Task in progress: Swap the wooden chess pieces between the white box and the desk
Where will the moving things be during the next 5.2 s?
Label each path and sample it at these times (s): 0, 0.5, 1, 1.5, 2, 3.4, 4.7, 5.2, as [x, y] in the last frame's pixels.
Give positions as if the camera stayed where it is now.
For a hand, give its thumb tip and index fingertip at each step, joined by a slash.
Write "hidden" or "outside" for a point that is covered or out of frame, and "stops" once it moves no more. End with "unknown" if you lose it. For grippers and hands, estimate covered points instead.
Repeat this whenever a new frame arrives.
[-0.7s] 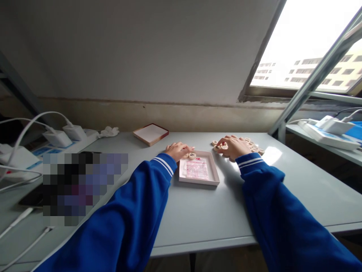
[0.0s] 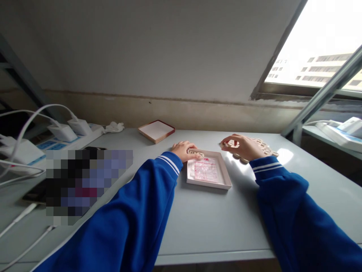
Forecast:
round wooden chess piece: [222, 145] [207, 153] stops
round wooden chess piece: hidden hidden [226, 142] [222, 145] [216, 154] hidden hidden [215, 153]
left hand: [201, 155]/[197, 150] [200, 155]/[197, 150] [197, 149]/[197, 149] [196, 149]/[196, 148] [195, 148]/[195, 148] [197, 148]/[190, 147] [199, 151]/[189, 148] [201, 156]/[197, 147]
right hand: [222, 146]/[222, 143] [207, 156]/[207, 152] [227, 140]/[226, 138] [222, 149]/[223, 145] [217, 154]/[219, 154] [196, 157]/[199, 155] [206, 162]/[204, 156] [230, 146]/[229, 144]

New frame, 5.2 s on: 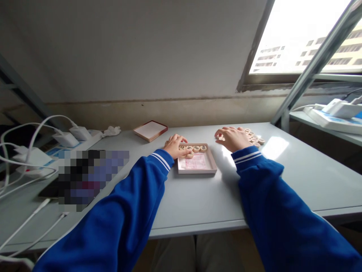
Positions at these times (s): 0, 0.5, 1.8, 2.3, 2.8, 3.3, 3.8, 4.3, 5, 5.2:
round wooden chess piece: [219, 138] [210, 139] [195, 151] stops
round wooden chess piece: hidden hidden [220, 137] [203, 148] [202, 150] stops
round wooden chess piece: hidden hidden hidden hidden hidden [240, 137] [222, 146] [180, 155] stops
round wooden chess piece: hidden hidden hidden hidden hidden hidden hidden hidden [242, 145] [237, 152]
left hand: [190, 150]/[187, 143] [190, 150]/[187, 144] [183, 144]/[182, 143] [182, 142]/[181, 142] [182, 142]/[181, 143] [183, 140]/[182, 142] [183, 139]/[181, 143] [183, 142]/[182, 144] [185, 159]/[188, 142] [186, 159]/[187, 142]
right hand: [216, 139]/[216, 137] [211, 143]/[211, 138] [220, 137]/[219, 138] [200, 155]/[201, 150] [203, 151]/[206, 151] [240, 132]/[240, 142] [221, 145]/[223, 145] [182, 158]/[182, 152] [239, 150]/[239, 145] [236, 150]/[238, 150]

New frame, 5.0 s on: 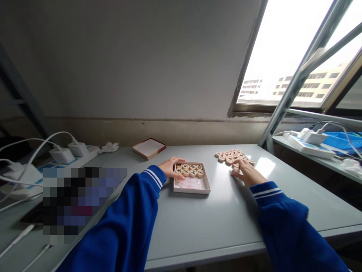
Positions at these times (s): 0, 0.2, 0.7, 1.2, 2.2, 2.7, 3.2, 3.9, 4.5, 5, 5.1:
round wooden chess piece: [235, 167] [231, 174] [182, 178] stops
round wooden chess piece: hidden hidden hidden [219, 158] [194, 180] [194, 179] [191, 173] stops
round wooden chess piece: hidden hidden hidden hidden hidden hidden [215, 158] [197, 177] [197, 171] stops
shallow white box: [191, 178] [191, 178] [191, 178] [191, 178] [191, 178] [191, 178] [191, 178] [191, 178] [191, 178] [187, 171] [188, 171]
left hand: [183, 180]/[185, 162] [184, 180]/[185, 162] [184, 172]/[185, 162] [187, 177]/[185, 163] [187, 177]/[185, 163] [187, 177]/[185, 163] [180, 165]/[181, 162] [175, 160]/[177, 161] [174, 160]/[174, 162] [170, 159]/[171, 159] [171, 159]/[171, 159]
right hand: [233, 172]/[232, 167] [230, 172]/[232, 171] [186, 183]/[183, 175] [220, 159]/[220, 157] [196, 183]/[198, 180] [194, 181]/[197, 180] [215, 158]/[217, 157] [199, 179]/[199, 173] [220, 157]/[220, 156] [233, 151]/[233, 148] [233, 155]/[234, 154]

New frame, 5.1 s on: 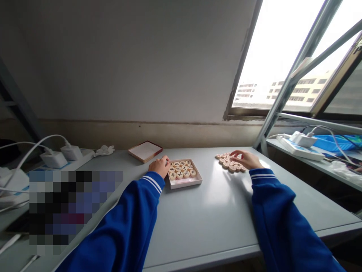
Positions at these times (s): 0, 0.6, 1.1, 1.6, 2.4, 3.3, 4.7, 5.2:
round wooden chess piece: hidden hidden [246, 163] [233, 158] [179, 178] [174, 181] stops
round wooden chess piece: hidden hidden hidden hidden hidden [245, 162] [182, 178] [182, 180]
right hand: [229, 158]/[230, 156] [228, 167]/[227, 161] [249, 165]/[247, 161] [232, 160]/[233, 157] [180, 175]/[181, 176] [244, 163]/[244, 163] [184, 179]/[184, 177] [185, 179]/[188, 180]

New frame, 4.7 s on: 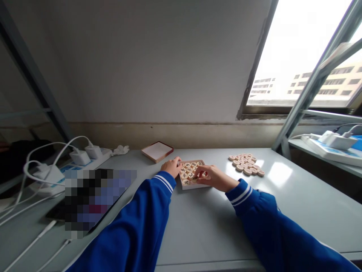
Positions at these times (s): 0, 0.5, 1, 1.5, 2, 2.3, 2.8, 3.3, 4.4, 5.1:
round wooden chess piece: hidden hidden [260, 161] [259, 163] [202, 177] [204, 183] stops
round wooden chess piece: hidden hidden hidden hidden hidden hidden [258, 160] [260, 161] [219, 193] [219, 193]
right hand: [195, 181]/[195, 179] [196, 180]/[200, 182] [258, 161]/[251, 156] [258, 162]/[261, 162] [203, 179]/[202, 173] [210, 177]/[210, 178] [258, 156]/[250, 152] [258, 160]/[257, 159] [221, 166]/[218, 163] [238, 164]/[233, 162]

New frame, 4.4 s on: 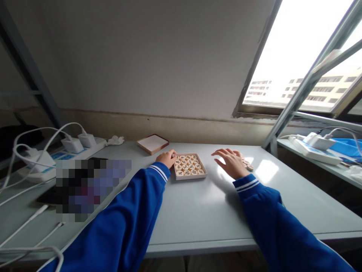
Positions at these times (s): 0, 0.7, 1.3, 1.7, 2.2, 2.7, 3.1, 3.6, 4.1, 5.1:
round wooden chess piece: hidden [229, 159] [187, 161] stops
round wooden chess piece: hidden hidden [227, 153] [223, 154] [207, 157] [195, 163] stops
round wooden chess piece: hidden hidden hidden hidden hidden hidden hidden hidden [224, 160] [201, 164]
left hand: [176, 156]/[175, 156] [177, 157]/[178, 156] [188, 159]/[185, 160] [189, 161]/[185, 162] [190, 164]/[185, 161] [187, 160]/[185, 161] [187, 160]/[185, 161] [186, 159]/[185, 161] stops
right hand: [215, 160]/[212, 157] [230, 160]/[226, 158] [194, 159]/[192, 152] [222, 156]/[220, 156] [206, 157]/[205, 155] [195, 165]/[193, 163] [202, 161]/[200, 159] [216, 160]/[216, 159] [222, 161]/[224, 160] [196, 165]/[198, 158]

